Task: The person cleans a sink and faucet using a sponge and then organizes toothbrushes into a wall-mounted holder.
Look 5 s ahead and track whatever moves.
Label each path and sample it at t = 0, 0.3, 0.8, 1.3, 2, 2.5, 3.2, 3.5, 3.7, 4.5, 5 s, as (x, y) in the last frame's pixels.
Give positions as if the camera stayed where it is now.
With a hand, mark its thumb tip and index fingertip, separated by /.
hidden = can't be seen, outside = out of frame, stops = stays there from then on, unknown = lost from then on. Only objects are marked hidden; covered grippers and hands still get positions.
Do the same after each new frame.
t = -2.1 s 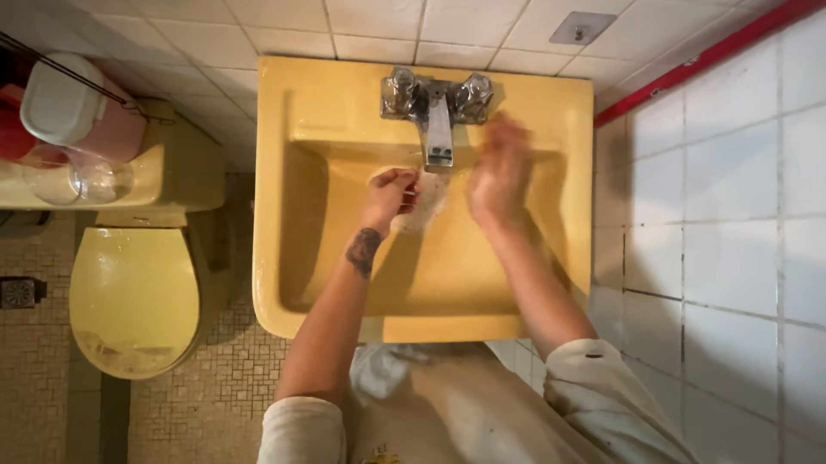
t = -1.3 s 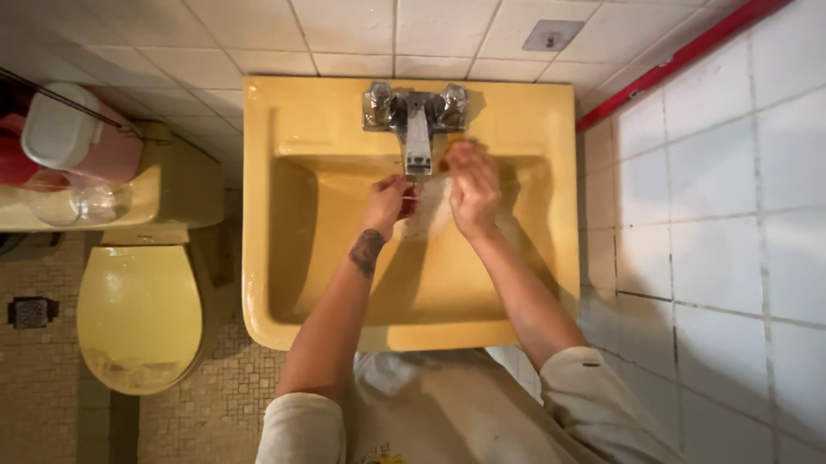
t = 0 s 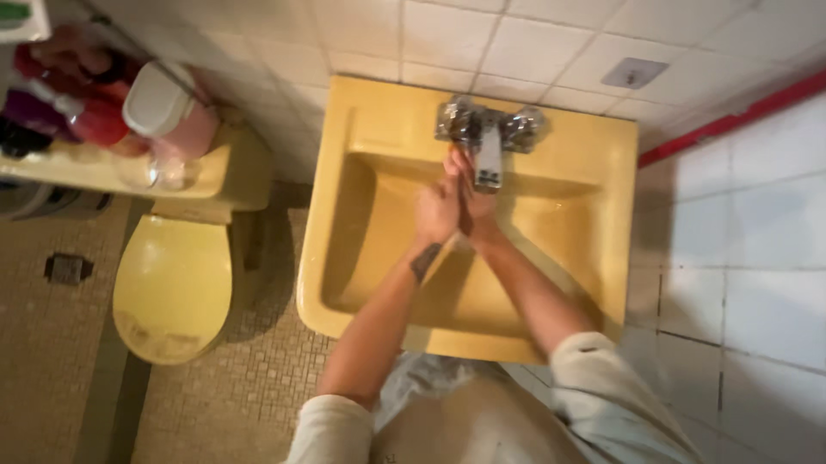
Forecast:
yellow and green sponge: (378, 129) (374, 123) (350, 123) (515, 179) (451, 316) (449, 208) (533, 322) (466, 318) (340, 301) (365, 224) (451, 178)
left hand: (453, 175)/(454, 190) (378, 149)/(369, 135) (331, 165)/(317, 126) (343, 181)/(335, 135) (398, 194)/(397, 178) (431, 202)/(437, 198) (315, 230)/(316, 219) (295, 257)/(297, 246) (266, 267)/(296, 235) (330, 233)/(317, 190) (406, 200)/(407, 193)
right hand: (462, 176)/(459, 154) (385, 149)/(373, 131) (365, 138)/(344, 118) (518, 204)/(507, 195) (465, 322)/(457, 312) (459, 183)/(445, 187) (539, 329)/(542, 309) (465, 333)/(468, 312) (341, 320)/(348, 283) (373, 241)/(370, 210) (462, 178)/(447, 165)

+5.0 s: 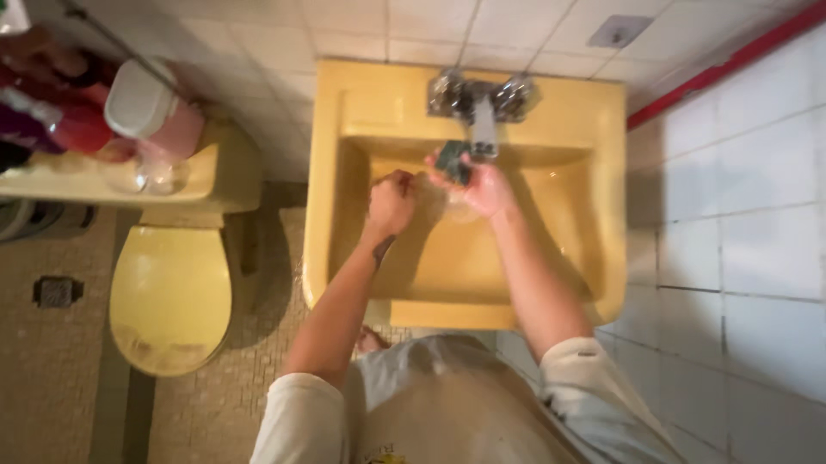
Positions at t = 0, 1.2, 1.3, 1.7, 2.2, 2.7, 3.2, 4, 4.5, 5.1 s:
yellow and green sponge: (453, 161) (462, 174) (418, 167) (385, 94) (374, 143) (456, 164) (519, 176) outside outside (662, 42)
clear faucet knob: (516, 94) (516, 94) (516, 94) (516, 94) (516, 94) (516, 94) (516, 94) (516, 94) (522, 79) (538, 70)
left hand: (410, 188)/(410, 182) (381, 199)/(382, 168) (355, 187)/(340, 142) (345, 157)/(330, 114) (349, 157)/(344, 114) (429, 146)/(428, 139) (473, 153)/(475, 164) (485, 73)/(476, 70) (530, 80)/(531, 64) (533, 78)/(543, 77)
right hand: (464, 160)/(448, 150) (466, 160)/(452, 153) (416, 160)/(406, 146) (375, 98)/(375, 61) (389, 145)/(366, 130) (466, 155)/(454, 150) (521, 161)/(536, 155) outside outside (657, 43)/(658, 38)

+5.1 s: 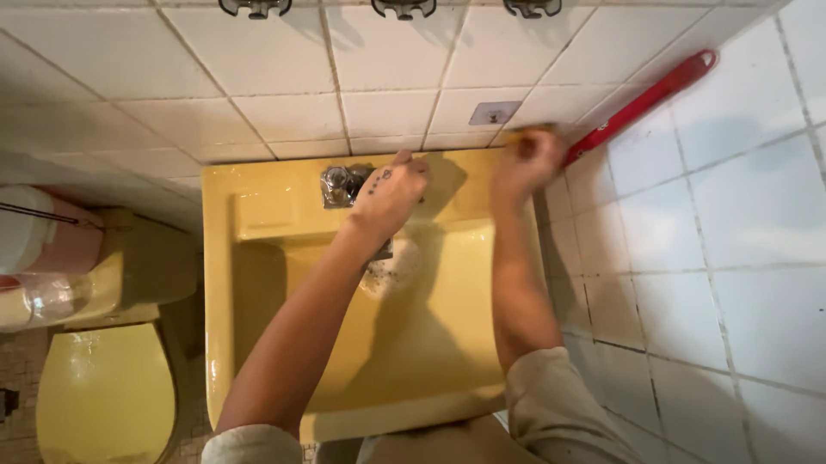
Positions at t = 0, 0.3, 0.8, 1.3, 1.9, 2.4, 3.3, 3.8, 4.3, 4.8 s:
yellow and green sponge: (527, 137) (536, 133) (464, 40) (292, 140) (255, 60) (37, 24) (28, 2) (348, 134) (359, 126) (447, 225)
left hand: (406, 188)/(417, 185) (407, 186)/(421, 180) (401, 192)/(419, 174) (228, 286)/(208, 260) (221, 290)/(198, 255) (217, 291)/(204, 256) (216, 295)/(210, 262) (228, 289)/(213, 259) (226, 290)/(212, 258) (234, 291)/(222, 258)
right hand: (522, 137)/(522, 134) (515, 127)/(527, 125) (451, 82)/(471, 70) (306, 129)/(296, 123) (265, 83)/(240, 72) (91, 76)/(56, 50) (106, 61)/(55, 39) (375, 146)/(361, 142) (376, 139)/(364, 134) (464, 214)/(464, 205)

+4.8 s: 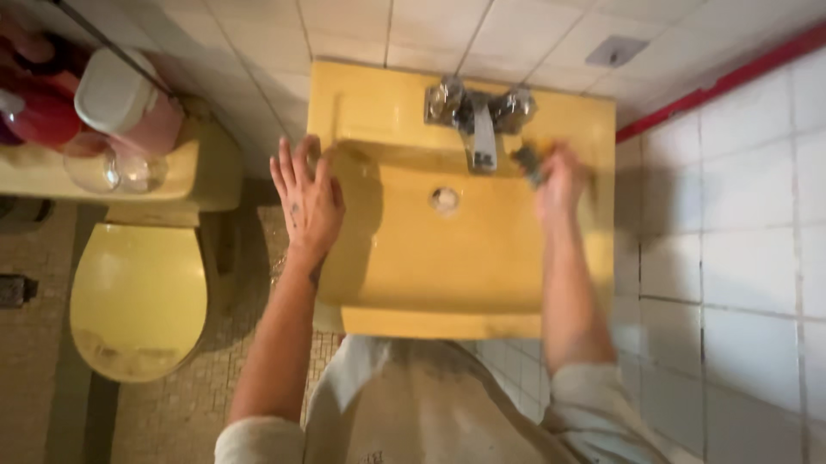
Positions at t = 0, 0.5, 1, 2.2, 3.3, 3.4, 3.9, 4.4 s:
yellow and green sponge: (532, 160) (472, 177) (421, 191) (542, 185) (527, 183) (507, 190) (433, 258) (457, 185)
left hand: (331, 183)/(329, 147) (350, 192)/(352, 166) (467, 186)/(468, 186) (402, 245)/(402, 238) (378, 280)/(375, 277) (371, 281)/(370, 275) (357, 281)/(358, 275) (415, 255)/(415, 248)
right hand: (553, 150)/(554, 142) (518, 117)/(510, 86) (450, 181)/(444, 179) (503, 196)/(504, 188) (522, 189)/(523, 182) (507, 199)/(509, 191) (432, 268)/(432, 265) (477, 169)/(475, 173)

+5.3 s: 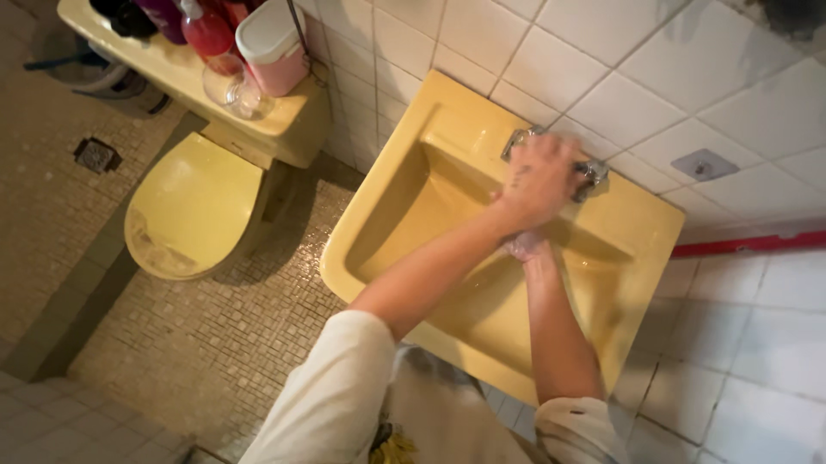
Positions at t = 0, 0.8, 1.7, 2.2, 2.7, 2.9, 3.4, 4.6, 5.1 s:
yellow and green sponge: hidden hidden (368, 150) outside hidden hidden hidden hidden hidden
Sensodyne toothpaste tube: hidden hidden outside outside outside outside outside outside (185, 74)
clear faucet knob: (590, 177) (590, 172) (575, 139) stops
left hand: (574, 175)/(570, 148) (592, 162)/(596, 153) (202, 137)/(209, 75) outside unknown
right hand: (513, 200)/(508, 194) (490, 227)/(490, 221) (360, 143)/(373, 130) outside outside outside outside outside (178, 51)/(187, 38)

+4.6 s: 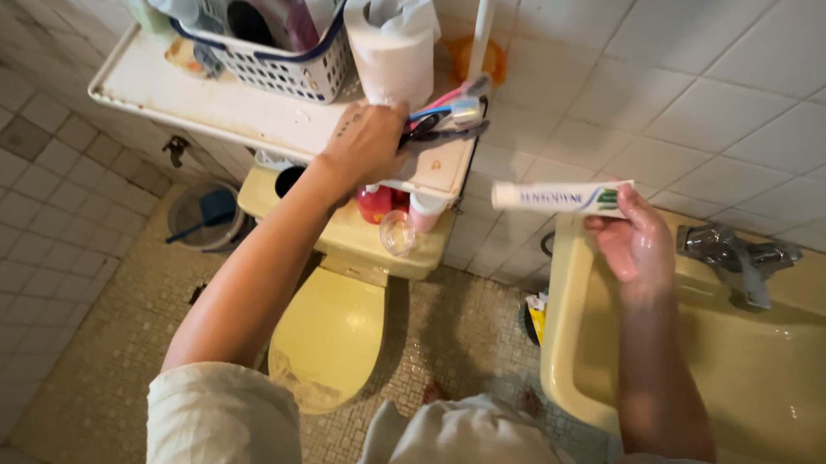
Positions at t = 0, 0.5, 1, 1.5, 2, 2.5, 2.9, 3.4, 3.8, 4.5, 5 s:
Sensodyne toothpaste tube: (563, 197) (459, 285) (444, 277) (437, 273) (772, 321) outside outside outside stops
bunch of toothbrushes: (436, 119) (351, 210) (377, 228) (400, 245) (421, 260) (631, 266) (796, 240) (811, 196) (775, 196) (779, 192) (665, 208)
clear plastic cup: (400, 232) (400, 232) (397, 241) (433, 252) (748, 280) outside outside outside outside outside outside
red soap pump bottle: (374, 202) (374, 202) (378, 216) (371, 219) (409, 260) (596, 268) (728, 264) (735, 229) (717, 230) (698, 233) (698, 233)
left hand: (405, 144)/(395, 118) (361, 215)/(348, 209) (372, 201)/(374, 189) (358, 206)/(367, 195) (399, 252)/(408, 248) (599, 259)/(602, 250) (759, 244)/(765, 230) (771, 204)/(780, 187) (744, 197)/(749, 184) (772, 207)/(744, 200) (700, 225)/(674, 224)
right hand: (625, 188)/(611, 187) (426, 256)/(431, 244) (400, 264)/(400, 260) (430, 273)/(430, 267) (746, 308)/(760, 302) outside outside outside outside (787, 267)/(813, 248) (726, 203)/(742, 185)

